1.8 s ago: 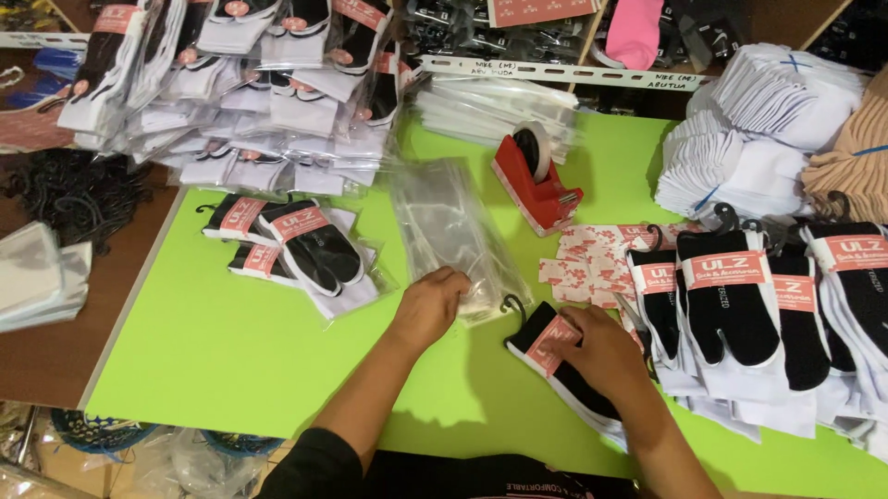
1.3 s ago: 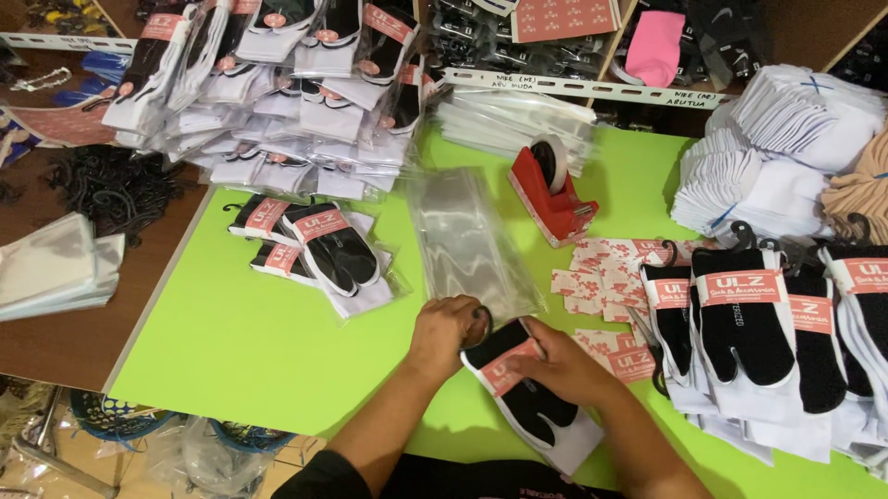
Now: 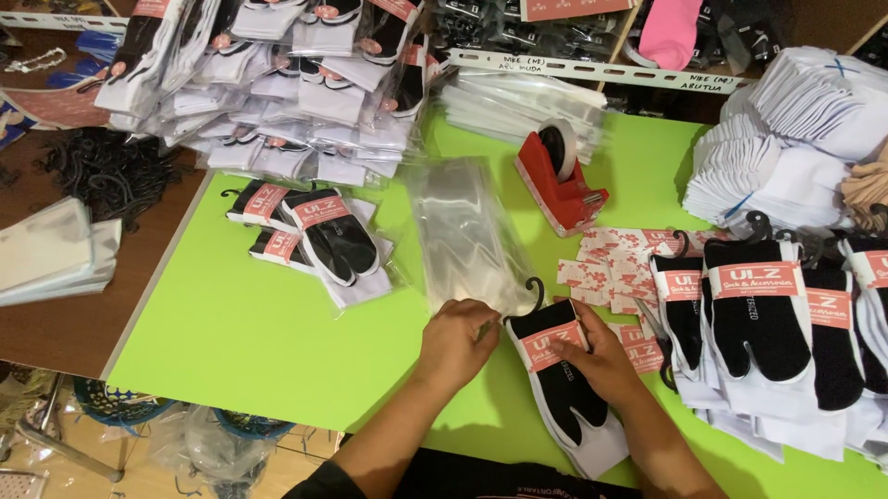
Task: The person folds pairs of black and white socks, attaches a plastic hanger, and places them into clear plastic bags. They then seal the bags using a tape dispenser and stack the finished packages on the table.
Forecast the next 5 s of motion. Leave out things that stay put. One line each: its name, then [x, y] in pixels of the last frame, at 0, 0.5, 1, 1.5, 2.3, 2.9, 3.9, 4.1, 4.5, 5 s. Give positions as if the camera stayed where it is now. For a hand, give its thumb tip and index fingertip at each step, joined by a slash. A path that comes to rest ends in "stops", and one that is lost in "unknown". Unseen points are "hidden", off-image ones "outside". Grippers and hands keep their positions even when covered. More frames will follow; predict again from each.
black and white sock pair with hanger: [566, 384] [571, 393] [527, 367] [540, 338] [535, 326] [536, 344] [553, 275] [580, 250] [562, 322] [546, 322]
clear plastic bag: [469, 243] [477, 244] [493, 245] [519, 262] [531, 316] [536, 344] [556, 278] [580, 250] [562, 319] [546, 317]
left hand: [494, 327]/[499, 328] [498, 333]/[515, 307] [506, 304]/[492, 297] [547, 369]/[545, 322] [510, 317]/[573, 363] [508, 280]/[502, 255] [445, 185]/[511, 185] [532, 245]/[541, 247] [543, 307]/[544, 276] [515, 286]/[523, 275]
right hand: [556, 347]/[559, 303] [560, 347]/[557, 303] [547, 350]/[579, 293] [548, 316]/[571, 255] [570, 357]/[572, 361] [528, 264]/[520, 247] [652, 312]/[633, 309] [693, 258]/[676, 236] [610, 277]/[597, 286] [604, 196]/[606, 189]

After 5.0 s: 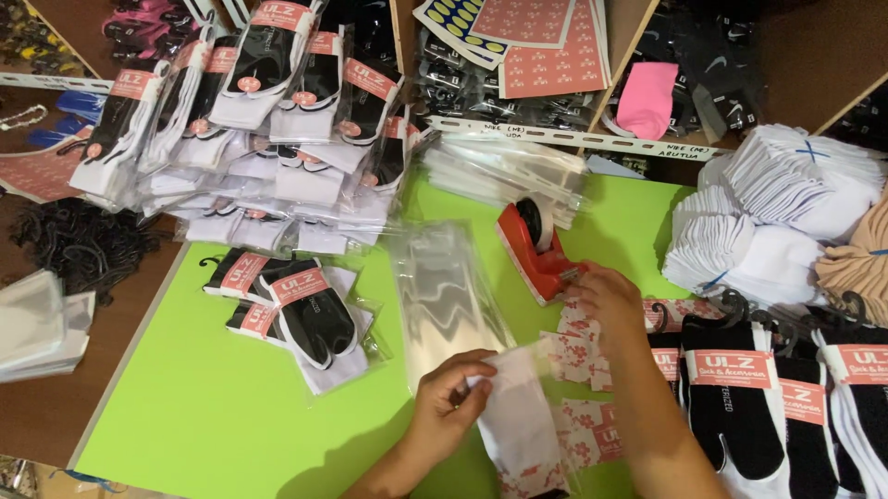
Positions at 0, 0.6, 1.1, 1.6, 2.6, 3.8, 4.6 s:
black and white sock pair with hanger: [520, 427] [514, 420] [513, 418] [537, 402] [511, 395] [501, 398] [530, 404]
clear plastic bag: [520, 421] [514, 416] [513, 414] [537, 399] [511, 392] [501, 395] [530, 404]
left hand: [490, 383]/[497, 375] [481, 377]/[488, 368] [477, 375]/[485, 366] [545, 344]/[549, 282] [477, 348]/[473, 284] [475, 379]/[462, 323] [374, 287]/[361, 262]
right hand: [582, 277]/[584, 266] [546, 254]/[555, 252] [567, 229]/[565, 238] [570, 260]/[570, 223] [574, 322]/[607, 268] [525, 403]/[539, 336] [553, 417]/[550, 364]

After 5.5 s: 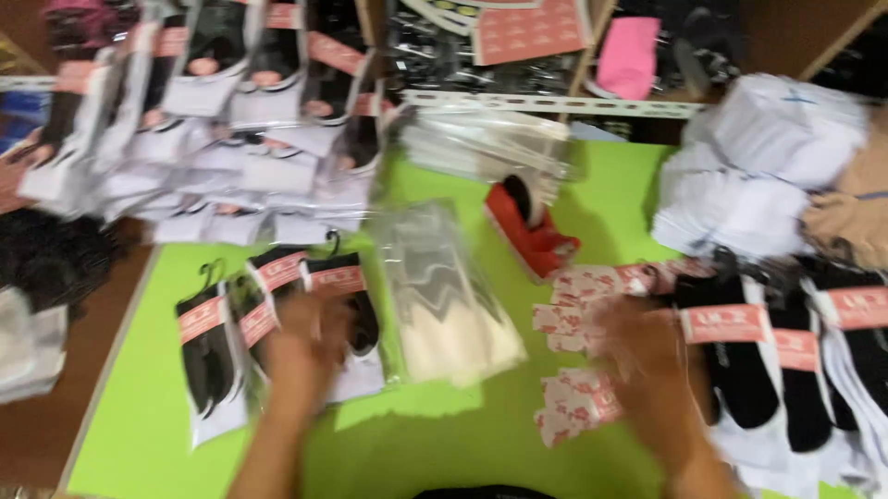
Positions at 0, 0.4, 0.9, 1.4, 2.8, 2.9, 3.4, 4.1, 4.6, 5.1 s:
black and white sock pair with hanger: [728, 360] [722, 364] [535, 407] [517, 400] [534, 385] [523, 387] [533, 386] [497, 430] [520, 416] [518, 433]
clear plastic bag: [437, 291] [442, 287] [432, 278] [439, 275] [454, 280] [451, 280] [478, 298] [493, 423] [521, 415] [518, 431]
left hand: [336, 319]/[340, 303] [455, 339]/[441, 352] [465, 367]/[449, 344] [445, 380]/[464, 358] [504, 349]/[506, 317] [486, 328]/[467, 322] [531, 384]/[526, 364] [486, 416]/[545, 407] [478, 343]/[483, 342] [493, 339]/[496, 342]
right hand: [610, 354]/[610, 322] [718, 332]/[750, 312] [522, 382]/[510, 345] [503, 368]/[503, 332] [537, 355]/[557, 308] [540, 369]/[537, 325] [543, 366]/[573, 289] [525, 492]/[542, 491] [540, 374]/[514, 360] [508, 353]/[505, 340]

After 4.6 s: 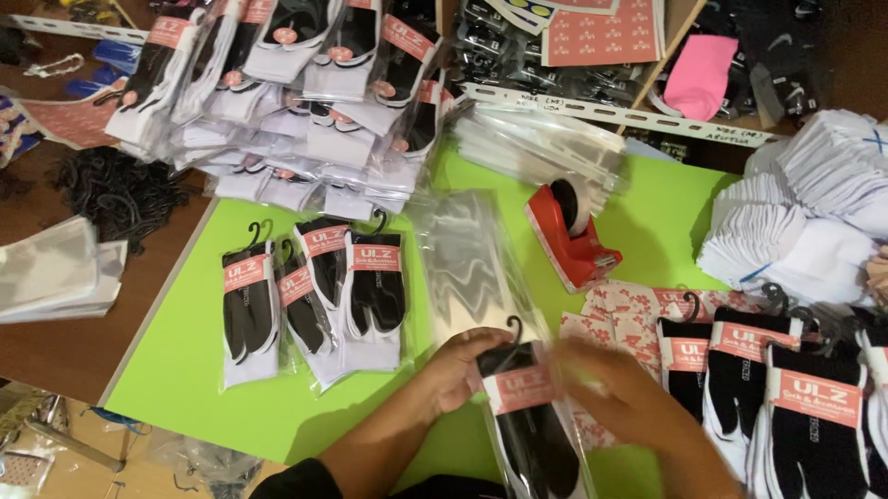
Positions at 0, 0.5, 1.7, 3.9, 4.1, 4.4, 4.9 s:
black and white sock pair with hanger: [533, 419] [529, 434] [549, 412] [335, 327] stops
black and white sock pair with hanger: [814, 430] [814, 430] [814, 430] hidden [783, 441] [590, 435] [542, 397]
clear plastic bag: [533, 419] [529, 431] [549, 409] [335, 330] stops
left hand: [500, 341]/[505, 341] [516, 339]/[519, 342] [497, 401]/[523, 373] [349, 334]/[350, 316] [471, 351]/[471, 329] [482, 350]/[477, 341] [478, 343]/[474, 342]
right hand: [561, 379]/[537, 361] [530, 355]/[528, 342] [602, 374]/[601, 384] unknown

